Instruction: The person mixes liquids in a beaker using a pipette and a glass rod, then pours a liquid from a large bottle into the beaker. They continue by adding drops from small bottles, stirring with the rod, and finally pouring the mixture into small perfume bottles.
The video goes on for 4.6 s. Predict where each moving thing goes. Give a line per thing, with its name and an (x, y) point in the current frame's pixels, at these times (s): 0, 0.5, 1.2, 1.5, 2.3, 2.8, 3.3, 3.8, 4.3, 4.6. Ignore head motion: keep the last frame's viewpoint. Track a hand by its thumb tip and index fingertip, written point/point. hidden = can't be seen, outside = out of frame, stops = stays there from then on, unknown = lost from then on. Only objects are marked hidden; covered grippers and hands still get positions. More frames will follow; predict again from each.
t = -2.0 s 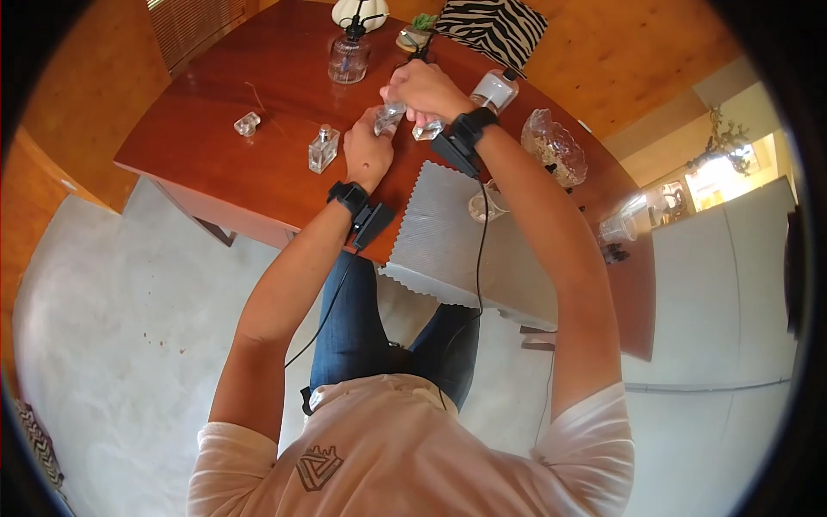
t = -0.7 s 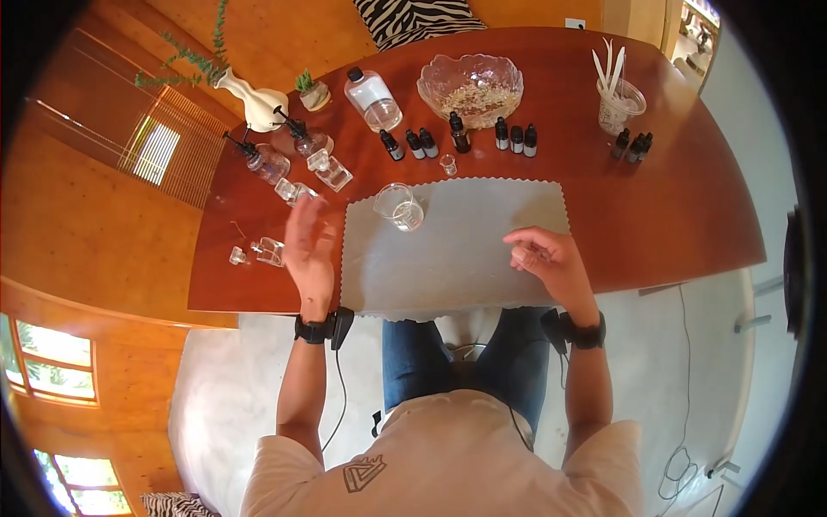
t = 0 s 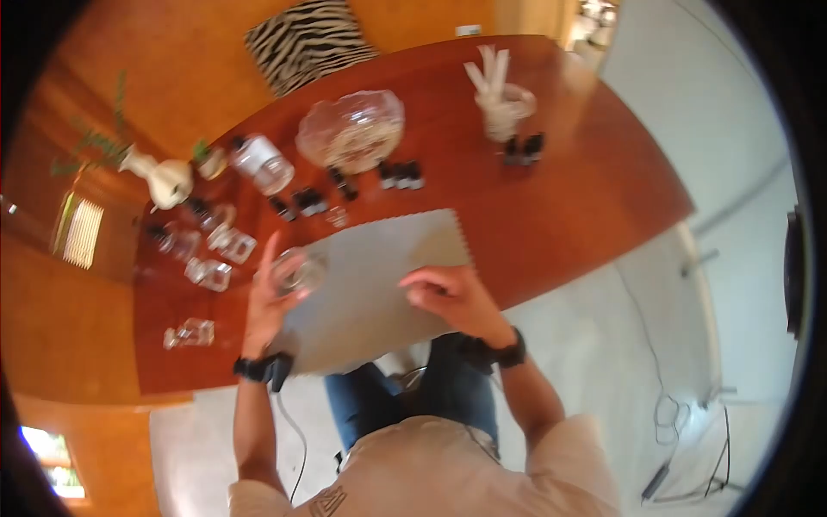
small dark dropper bottle: (535, 150) (536, 149) (321, 305) (271, 322) (278, 357) (287, 359) (293, 356) (270, 319) stops
black dropper cap with pipette: (539, 140) (540, 136) (315, 299) (262, 309) (271, 352) (279, 355) (256, 346) (253, 246) (268, 269) (243, 274)
left hand: (311, 295)/(276, 237) (291, 311)/(267, 237) (307, 332)/(288, 288) (283, 331)/(264, 302) (296, 368)/(294, 350) (302, 373)/(310, 353) (296, 375)/(307, 358) (278, 330)/(279, 316) stops
right hand: (421, 295)/(410, 285) (544, 157)/(532, 136) (314, 316)/(309, 298) (261, 328)/(271, 315) (278, 362)/(267, 353) (286, 365)/(269, 361) (277, 339)/(256, 337) (255, 259)/(253, 246) (270, 270)/(266, 262) (245, 267)/(245, 259)

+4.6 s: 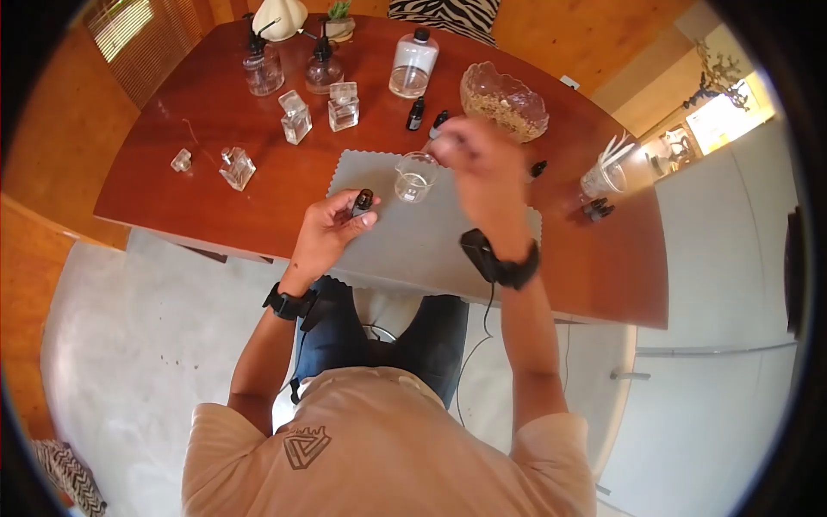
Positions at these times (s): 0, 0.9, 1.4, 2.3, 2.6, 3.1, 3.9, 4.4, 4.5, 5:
small dark dropper bottle: (360, 204) (355, 215) (350, 216) (352, 211) (353, 214) (356, 221) (614, 224) stops
small dark dropper bottle: (601, 213) (601, 213) (601, 213) (601, 213) (601, 213) (601, 213) (601, 213) (607, 218) (617, 217) (371, 219)
black dropper cap with pipette: (442, 146) (366, 203) (361, 204) (366, 200) (367, 203) (373, 211) (622, 218) stops
black dropper cap with pipette: (609, 208) (609, 208) (609, 208) (609, 208) (609, 208) (609, 208) (609, 208) (614, 212) (624, 214) (385, 213)
left hand: (374, 218)/(376, 203) (374, 225)/(376, 206) (368, 222)/(371, 206) (369, 223)/(373, 204) (371, 223)/(373, 203) (369, 230)/(373, 205) (377, 222)/(376, 189) (375, 221)/(375, 191) (374, 222)/(376, 192) (382, 233)/(382, 214)
right hand: (444, 142)/(448, 136) (367, 212)/(368, 200) (346, 217)/(359, 202) (357, 214)/(373, 204) (362, 212)/(370, 202) (367, 217)/(379, 213) (616, 223)/(620, 211) (607, 213)/(607, 208) (611, 212)/(614, 208) (372, 223)/(383, 216)

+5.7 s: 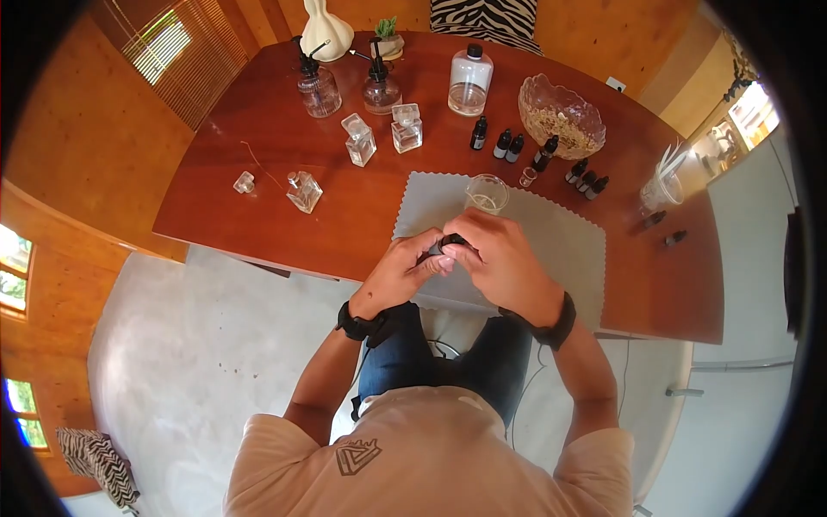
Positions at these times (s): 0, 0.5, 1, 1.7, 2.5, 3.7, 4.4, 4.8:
small dark dropper bottle: (435, 249) (429, 256) (434, 251) (435, 241) (445, 240) (443, 247) (683, 225) (663, 232)
black dropper cap with pipette: (452, 240) (446, 252) (452, 247) (517, 173) (465, 235) (459, 239) (688, 222) (671, 223)
left hand: (454, 262)/(453, 251) (449, 261)/(452, 253) (452, 259)/(454, 252) (446, 256)/(446, 253) (448, 251)/(451, 243) (447, 253)/(450, 241) (453, 252)/(453, 219) (453, 253)/(452, 221)
right hand: (458, 252)/(446, 234) (454, 258)/(442, 247) (457, 258)/(444, 243) (504, 180)/(513, 169) (457, 243)/(465, 227) (447, 247)/(457, 241) (678, 223)/(681, 220) (667, 225)/(670, 219)

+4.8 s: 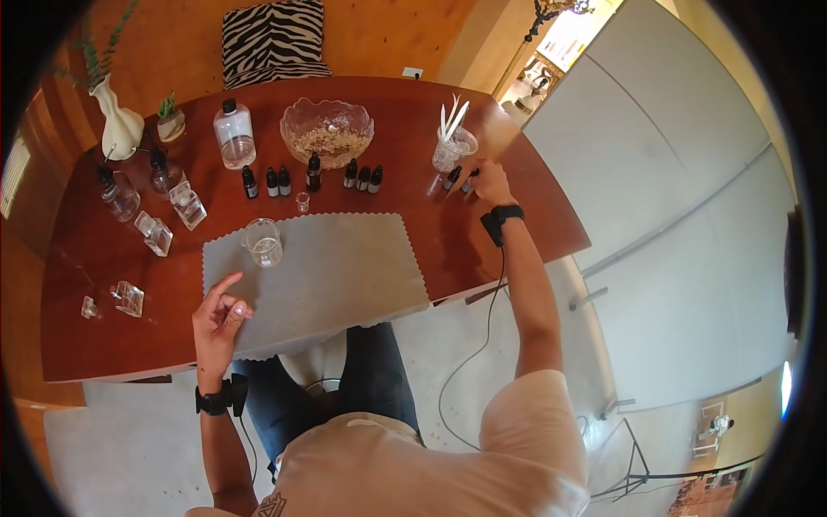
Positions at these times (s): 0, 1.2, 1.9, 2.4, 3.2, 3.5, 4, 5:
small dark dropper bottle: (451, 180) (232, 305) (235, 306) (232, 309) (229, 300) (228, 299) (224, 303) (220, 307)
black dropper cap with pipette: (457, 169) (241, 291) (242, 292) (238, 302) (257, 222) (235, 261) (222, 292) (222, 297)
left hand: (245, 304)/(238, 275) (248, 310)/(243, 295) (247, 313)/(249, 297) (245, 312)/(248, 296) stops
right hand: (471, 177)/(472, 170) (234, 306)/(238, 293) (243, 301)/(223, 292) (236, 316)/(222, 306) (248, 236)/(244, 223) (234, 275)/(222, 263) (226, 301)/(219, 294) (213, 307)/(227, 295)

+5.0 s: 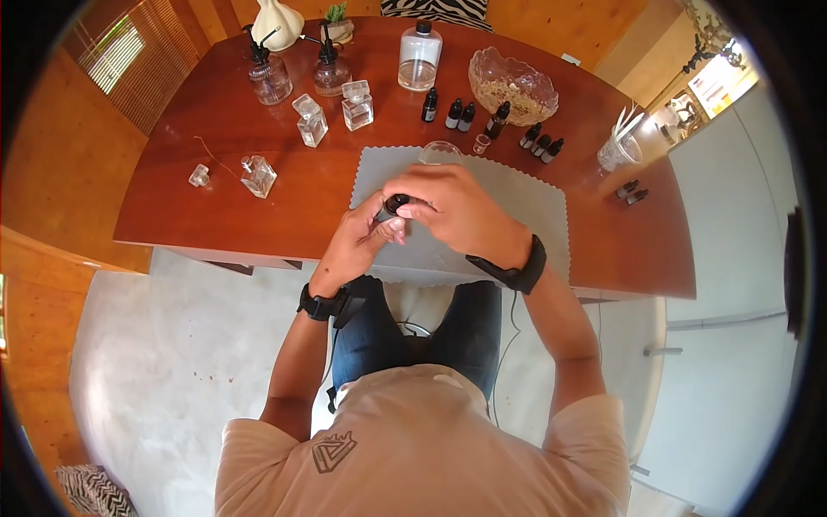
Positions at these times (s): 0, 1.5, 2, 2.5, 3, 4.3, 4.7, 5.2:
small dark dropper bottle: (386, 212) (451, 218) (636, 196) (615, 183) stops
black dropper cap with pipette: (398, 202) (470, 208) (647, 191) (637, 184) (627, 177) stops
large clear bottle with white label: (419, 58) (419, 58) (419, 58) (419, 58) (419, 58) (409, 187) (417, 264) (411, 309)
black screw cap: (424, 27) (424, 27) (424, 27) (424, 27) (424, 27) (427, 148) (437, 237) (452, 263)
left hand: (404, 219)/(406, 212) (419, 230)/(419, 198) (417, 226)/(420, 202) (417, 226)/(419, 207) (413, 226)/(418, 208) (396, 211)/(340, 152) (424, 312)/(405, 217) (396, 359)/(434, 266)
right hand: (388, 208)/(405, 201) (456, 214)/(463, 207) (637, 190)/(641, 189) (618, 176)/(624, 175) (581, 199)/(577, 186) (410, 147)/(426, 140) (452, 256)/(425, 232) (467, 288)/(456, 292)

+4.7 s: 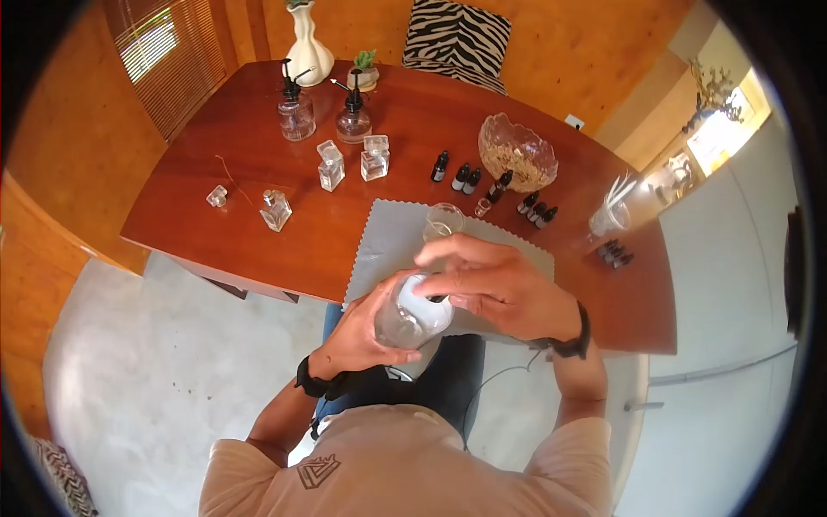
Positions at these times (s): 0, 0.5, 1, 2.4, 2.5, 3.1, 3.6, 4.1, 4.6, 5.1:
large clear bottle with white label: (413, 313) (407, 352) (377, 261) (378, 217) (377, 216) (377, 210) (377, 208) stops
black screw cap: (437, 292) (450, 316) (513, 270) (504, 286) stops
left hand: (417, 356)/(410, 271) (391, 393)/(429, 317) (393, 310)/(392, 227) (375, 249)/(409, 193) (374, 247)/(410, 193) (375, 235)/(417, 188) (375, 234)/(420, 188) (372, 231)/(421, 187) stops
right hand: (449, 310)/(430, 288) (460, 338)/(450, 340) (507, 276)/(506, 265) (496, 290)/(498, 281) stops

